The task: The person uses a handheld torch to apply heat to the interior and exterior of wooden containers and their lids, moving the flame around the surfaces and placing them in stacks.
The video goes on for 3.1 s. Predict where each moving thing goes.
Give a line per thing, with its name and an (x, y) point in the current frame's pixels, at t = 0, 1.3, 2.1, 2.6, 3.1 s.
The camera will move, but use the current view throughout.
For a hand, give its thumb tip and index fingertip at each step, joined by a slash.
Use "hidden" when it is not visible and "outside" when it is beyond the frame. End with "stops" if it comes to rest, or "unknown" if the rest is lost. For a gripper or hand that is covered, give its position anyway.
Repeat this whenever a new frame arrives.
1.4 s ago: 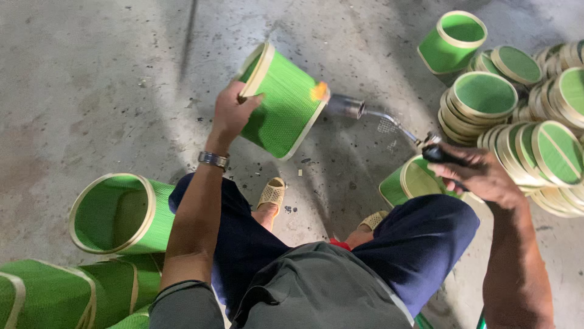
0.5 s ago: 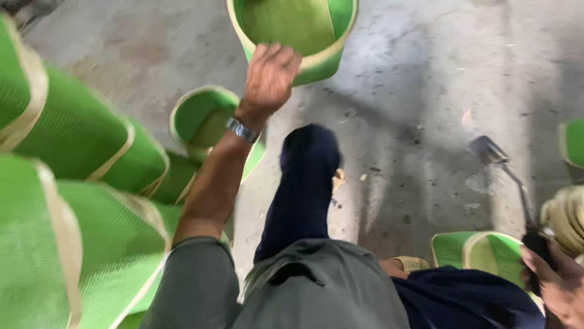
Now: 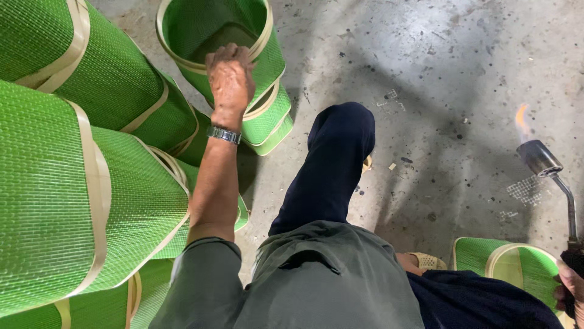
handheld gas torch: (568, 201) outside outside outside outside
green woven basket: (224, 46) (277, 96) hidden hidden hidden
green woven basket: (506, 267) (506, 267) (506, 267) outside (534, 237)
left hand: (247, 60)/(245, 57) (426, 154)/(437, 134) (508, 287)/(539, 297) (472, 257)/(479, 258) (427, 234)/(431, 237)
right hand: (554, 253)/(542, 264) outside outside outside outside

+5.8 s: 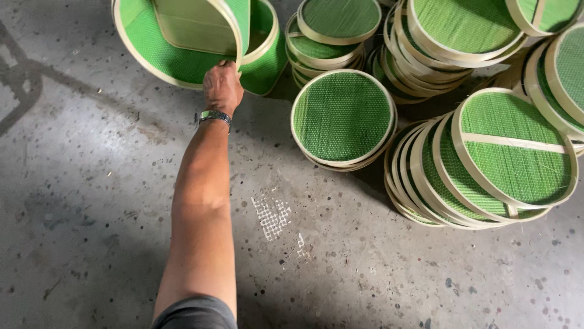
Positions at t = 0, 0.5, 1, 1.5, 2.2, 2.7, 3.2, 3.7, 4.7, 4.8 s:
handheld gas torch: hidden hidden (580, 299) (578, 313) hidden hidden outside outside outside outside
green woven basket: (182, 32) (187, 124) (254, 267) outside outside stops
green woven basket: (263, 50) (198, 68) (210, 212) (210, 212) (210, 212) (245, 96) (220, 201) (311, 290) outside outside
left hand: (237, 73)/(232, 69) (238, 163)/(237, 162) (278, 314)/(279, 309) outside (238, 155)/(242, 143) (220, 93)/(234, 88) (237, 168)/(230, 163) (321, 287)/(322, 282) outside outside

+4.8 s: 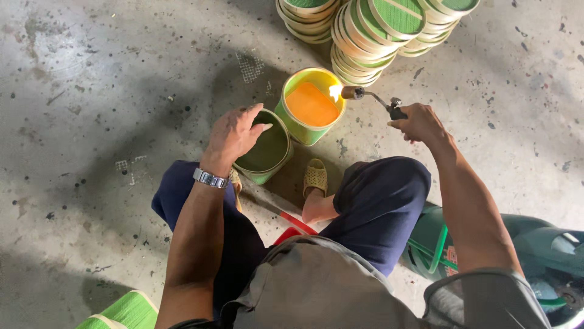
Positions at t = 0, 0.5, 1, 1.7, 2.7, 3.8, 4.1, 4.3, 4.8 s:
handheld gas torch: (378, 99) (368, 78) (332, 72) (323, 79) (333, 127) (378, 117) (389, 102) (386, 91) (341, 74)
left hand: (267, 125)/(260, 104) (259, 128)/(252, 111) (257, 130)/(247, 113) (257, 132)/(247, 115) (252, 114)/(242, 99) (246, 118)/(241, 100) (249, 120)/(243, 101) (254, 121)/(246, 104) (259, 121)/(250, 103)
right hand: (390, 123)/(399, 125) (378, 100)/(388, 103) (350, 91)/(360, 88) (343, 98)/(353, 92) (353, 145)/(360, 134) (396, 136)/(405, 133) (402, 125)/(410, 124) (400, 112)/(407, 114) (357, 91)/(365, 89)

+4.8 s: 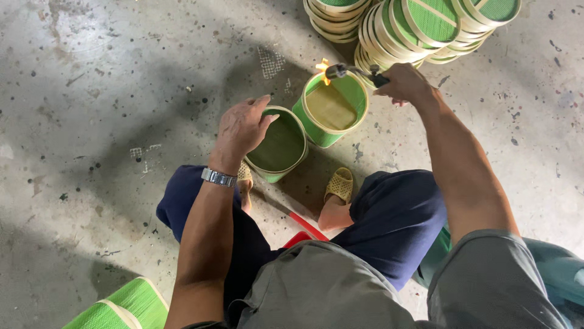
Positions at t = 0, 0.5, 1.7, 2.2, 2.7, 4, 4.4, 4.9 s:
handheld gas torch: (360, 74) (343, 111) (340, 96) (386, 95) (331, 90) (412, 70) (415, 68) (436, 97)
green woven basket: (331, 107) (331, 107) (331, 107) (331, 107) (331, 107) (331, 107) (334, 101) (348, 76)
left hand: (275, 116)/(268, 96) (269, 115)/(262, 97) (269, 121)/(263, 103) (269, 122)/(265, 106) (267, 122)/(264, 107) (335, 153)/(335, 133) (331, 136)/(334, 126) (321, 79)/(317, 80)
right hand: (376, 92)/(384, 91) (369, 128)/(377, 122) (366, 118)/(372, 107) (398, 119)/(406, 110) (356, 108)/(361, 100) (415, 114)/(435, 93) (424, 116)/(442, 96) (456, 144)/(464, 123)

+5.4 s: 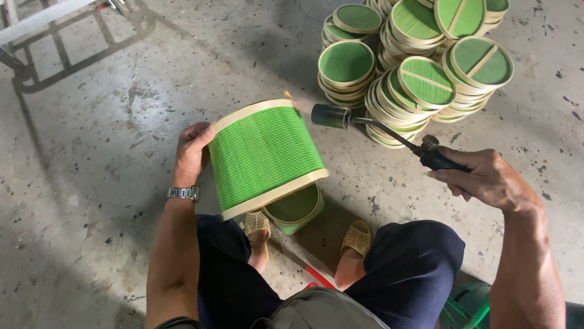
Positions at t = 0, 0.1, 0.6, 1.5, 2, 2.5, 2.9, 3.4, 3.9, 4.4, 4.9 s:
handheld gas torch: (391, 133) (384, 131) (390, 125) (337, 153) (317, 129) (334, 103) (375, 117) (377, 116) (400, 107) (388, 122) (361, 148)
green woven basket: (266, 157) (264, 156) (265, 118) (244, 87) (261, 104) (272, 114) (261, 112) (253, 118) (255, 112) (241, 90) (226, 87)
left hand: (213, 129)/(218, 131) (199, 131)/(209, 131) (189, 128)/(216, 120) (190, 120)/(218, 106) (197, 121)/(235, 110) (217, 117)/(239, 120) (217, 116)/(221, 121) (197, 118)/(203, 123) (178, 122)/(191, 115) (178, 123)/(189, 109) (163, 133)/(179, 118)
right hand: (434, 172)/(430, 159) (431, 173)/(427, 160) (421, 167)/(417, 148) (375, 191)/(376, 167) (356, 169)/(361, 148) (381, 141)/(380, 113) (411, 163)/(415, 138) (416, 159)/(419, 137) (441, 157)/(439, 128) (432, 168)/(431, 143) (402, 187)/(402, 163)

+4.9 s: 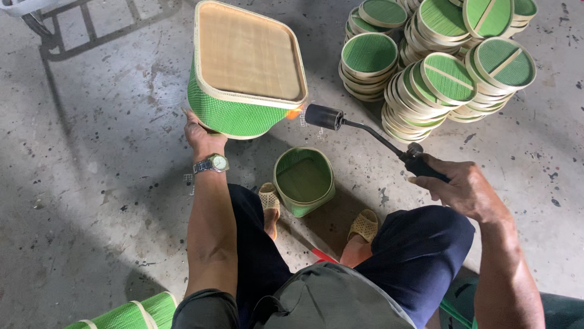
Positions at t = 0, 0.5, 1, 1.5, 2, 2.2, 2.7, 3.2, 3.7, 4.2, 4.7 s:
handheld gas torch: (379, 139) (383, 132) (393, 90) (365, 100) (353, 115) (346, 128) (335, 130) (339, 143) (360, 151) (335, 126) (343, 145)
green woven basket: (247, 73) (250, 72) (262, 90) (247, 90) (250, 97) (243, 101) (239, 108) (237, 105) (247, 96) (245, 107) (246, 101)
left hand: (184, 110)/(201, 98) (177, 102)/(194, 90) (189, 94)/(204, 87) (198, 92)/(211, 101) (210, 98)/(217, 104) (210, 99)/(218, 105) (200, 100)/(210, 107) (187, 106)/(197, 106) (187, 108)/(192, 108) (192, 103)/(201, 106) (190, 104)/(200, 105)
right hand: (417, 179)/(418, 156) (416, 172)/(418, 151) (423, 144)/(422, 122) (402, 152)/(410, 127) (386, 159)/(391, 130) (380, 165)/(382, 138) (371, 168)/(375, 142) (368, 183)/(373, 157) (388, 192)/(391, 172) (362, 176)/(371, 149) (372, 193)/(381, 167)

